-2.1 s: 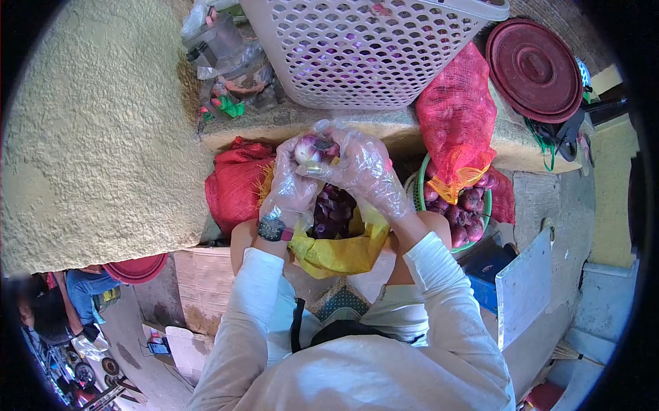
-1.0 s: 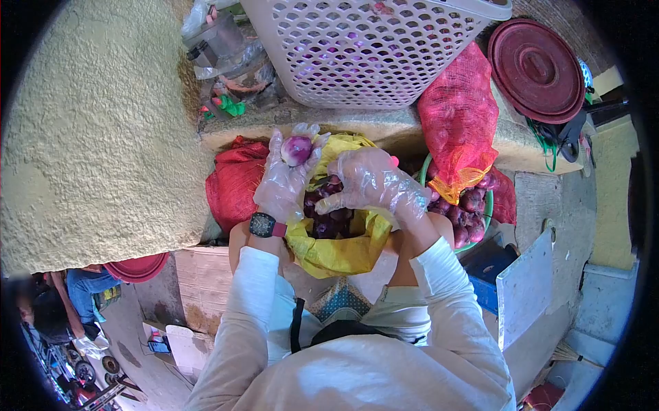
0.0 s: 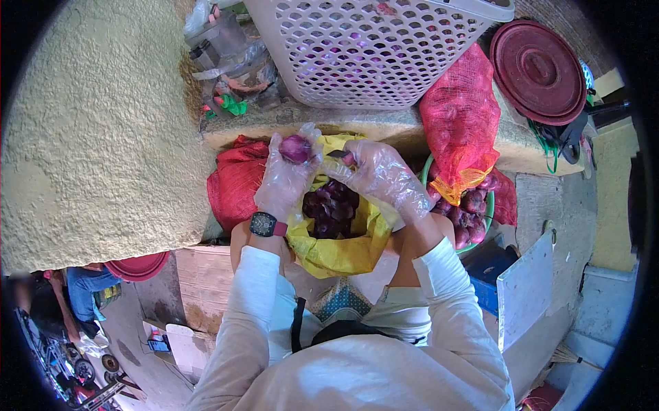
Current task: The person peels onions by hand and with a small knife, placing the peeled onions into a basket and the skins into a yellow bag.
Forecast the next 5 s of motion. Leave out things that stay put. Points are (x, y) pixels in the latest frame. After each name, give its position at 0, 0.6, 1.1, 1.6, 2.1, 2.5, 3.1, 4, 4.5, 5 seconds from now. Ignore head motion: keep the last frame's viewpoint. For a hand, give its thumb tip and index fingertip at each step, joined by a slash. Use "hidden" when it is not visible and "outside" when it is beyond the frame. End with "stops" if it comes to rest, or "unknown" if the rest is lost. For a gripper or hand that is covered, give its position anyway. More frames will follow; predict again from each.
peeled red onion: (295, 149) (311, 154) (312, 151) (316, 145) (316, 145) (316, 146) (316, 142) (310, 136) (323, 138) (323, 146)
small knife with pink handle: (348, 158) (341, 150) (345, 145) (350, 141) (350, 142) (351, 140) (353, 138) (359, 130) (356, 135) (351, 140)
left hand: (272, 134)/(302, 131) (286, 133)/(315, 137) (292, 138)/(306, 138) (313, 149)/(308, 130) (311, 153)/(305, 131) (314, 153)/(310, 132) (313, 143)/(314, 123) (323, 144)/(304, 117) (318, 141)/(322, 121) (315, 138)/(323, 122)
right hand: (330, 171)/(348, 160) (327, 172)/(346, 149) (325, 171)/(346, 142) (324, 163)/(354, 146) (334, 162)/(355, 141) (326, 165)/(356, 145) (326, 161)/(358, 144) (339, 141)/(359, 134) (334, 157)/(362, 139) (329, 163)/(358, 142)

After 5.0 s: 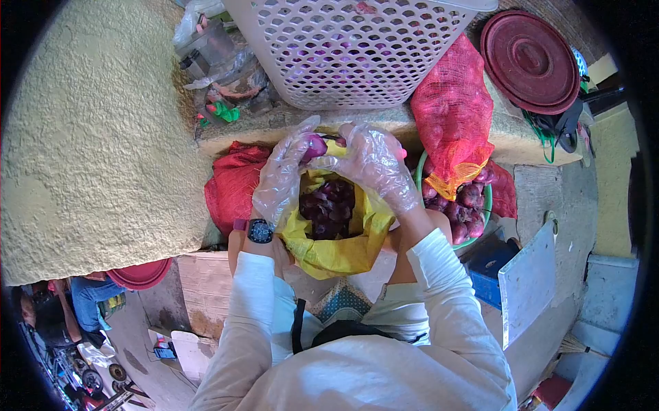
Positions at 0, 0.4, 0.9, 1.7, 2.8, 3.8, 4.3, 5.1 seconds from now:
peeled red onion: (313, 148) (313, 149) (314, 146) (311, 141) (296, 138) (290, 139) (291, 139) (290, 134)
small knife with pink handle: (341, 141) (340, 143) (340, 143) (342, 142) (336, 141) (327, 147) stops
left hand: (304, 141)/(312, 124) (304, 142)/(316, 127) (304, 141)/(313, 126) (298, 139)/(312, 120) (300, 147)/(290, 117) (298, 151)/(280, 121) (303, 151)/(284, 121) (294, 141)/(279, 114)
right hand: (319, 165)/(347, 142) (320, 166)/(346, 145) (320, 162)/(348, 147) (316, 160)/(345, 145) (320, 155)/(342, 144) (309, 158)/(334, 151) (310, 159)/(336, 154) (309, 153)/(335, 148)

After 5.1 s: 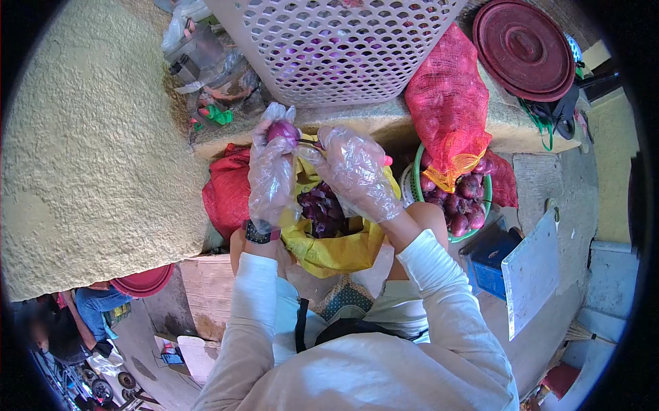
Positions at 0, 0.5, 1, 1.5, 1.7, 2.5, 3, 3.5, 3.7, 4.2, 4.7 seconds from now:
peeled red onion: (282, 134) (287, 132) (294, 134) (299, 134) (302, 136) (305, 144) (310, 137) (304, 135) (303, 135) stops
small knife with pink handle: (319, 146) (320, 148) (321, 143) (324, 141) (326, 141) (332, 140) stops
left hand: (287, 141)/(271, 114) (278, 135)/(281, 111) (276, 130)/(296, 114) (286, 133)/(301, 117) (287, 135)/(302, 122) (281, 134)/(305, 135) (298, 138)/(305, 123) (301, 144)/(294, 126) (298, 139)/(297, 122) (288, 135)/(300, 122) (279, 138)/(301, 126)
right hand: (303, 152)/(328, 145) (302, 153)/(327, 144) (300, 157)/(324, 134) (305, 156)/(332, 137) (308, 157)/(334, 138) (310, 161)/(335, 139) (310, 155)/(340, 138) (314, 154)/(339, 137) (314, 155)/(337, 137) (318, 154)/(340, 137) (308, 153)/(338, 138)

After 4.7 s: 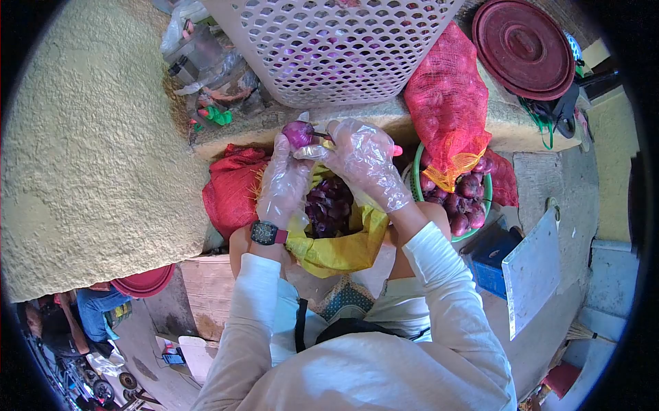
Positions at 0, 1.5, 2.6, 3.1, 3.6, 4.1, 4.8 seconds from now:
peeled red onion: (298, 135) (299, 146) (294, 158) (294, 158) (282, 147) stops
small knife with pink handle: (329, 137) (335, 138) (326, 153) (332, 158) (328, 154) (312, 160) (313, 156)
left hand: (278, 138)/(300, 126) (280, 135)/(305, 143) (282, 141)/(297, 154) (283, 140)/(299, 156) (266, 136)/(294, 146) (266, 133)/(286, 141) (270, 132)/(286, 144)
right hand: (307, 153)/(337, 138) (325, 157)/(343, 137) (324, 154)/(302, 134) (312, 162)/(311, 150) (323, 163)/(319, 132) (316, 171)/(291, 135) (322, 168)/(297, 132)

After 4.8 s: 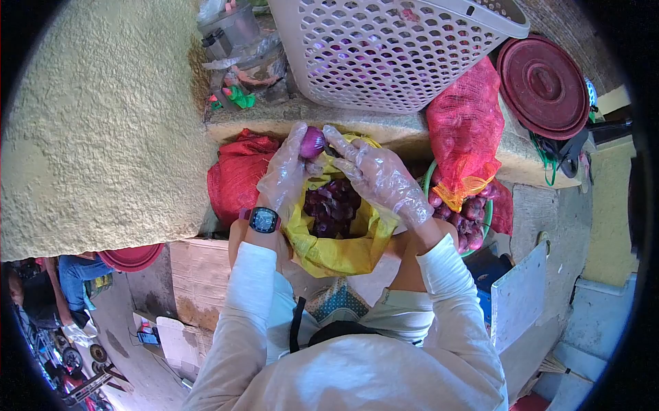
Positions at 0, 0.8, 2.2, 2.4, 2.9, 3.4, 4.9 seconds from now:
peeled red onion: (312, 143) (317, 142) (331, 153) (335, 154) (316, 134) (303, 126) (313, 131)
small knife with pink handle: (340, 155) hidden (369, 146) (372, 142) (387, 132) (363, 163) (381, 129)
left hand: (300, 123)/(313, 139) (301, 127)/(317, 140) (321, 139)/(333, 140) (330, 145)/(335, 137) (323, 149)/(317, 116) (305, 143)/(298, 105) (325, 149)/(316, 112)
right hand: (346, 168)/(329, 129) (348, 149)/(339, 148) (345, 144)/(351, 144) (349, 139)/(357, 140) (359, 134)/(363, 138) (341, 184)/(353, 172) (365, 134)/(363, 135)

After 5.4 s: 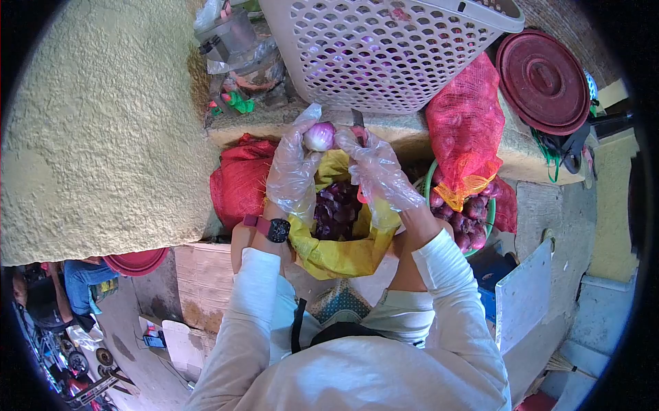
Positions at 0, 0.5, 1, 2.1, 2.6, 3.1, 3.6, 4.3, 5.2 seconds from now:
peeled red onion: (319, 137) (319, 137) (288, 121) hidden hidden hidden hidden hidden hidden
small knife with pink handle: (359, 134) (360, 134) hidden (358, 180) (376, 174) (509, 203) (493, 183) (449, 158) (354, 158)
unpeeled red onion: hidden hidden hidden hidden hidden hidden (489, 184) (418, 164) (321, 143)
left hand: (322, 153)/(316, 121) (324, 153)/(315, 122) (304, 129)/(281, 100) (338, 175)/(339, 162) (323, 179)/(325, 170) (336, 190)/(348, 168) (330, 193)/(341, 171) (355, 189)/(358, 153) (306, 135)/(326, 130)
right hand: (340, 137)/(343, 139) (342, 138)/(346, 139) (351, 195)/(361, 193) (355, 187)/(358, 179) (374, 183)/(376, 176) (497, 195)/(500, 199) (479, 180)/(487, 169) (418, 164)/(424, 153) (330, 159)/(337, 160)

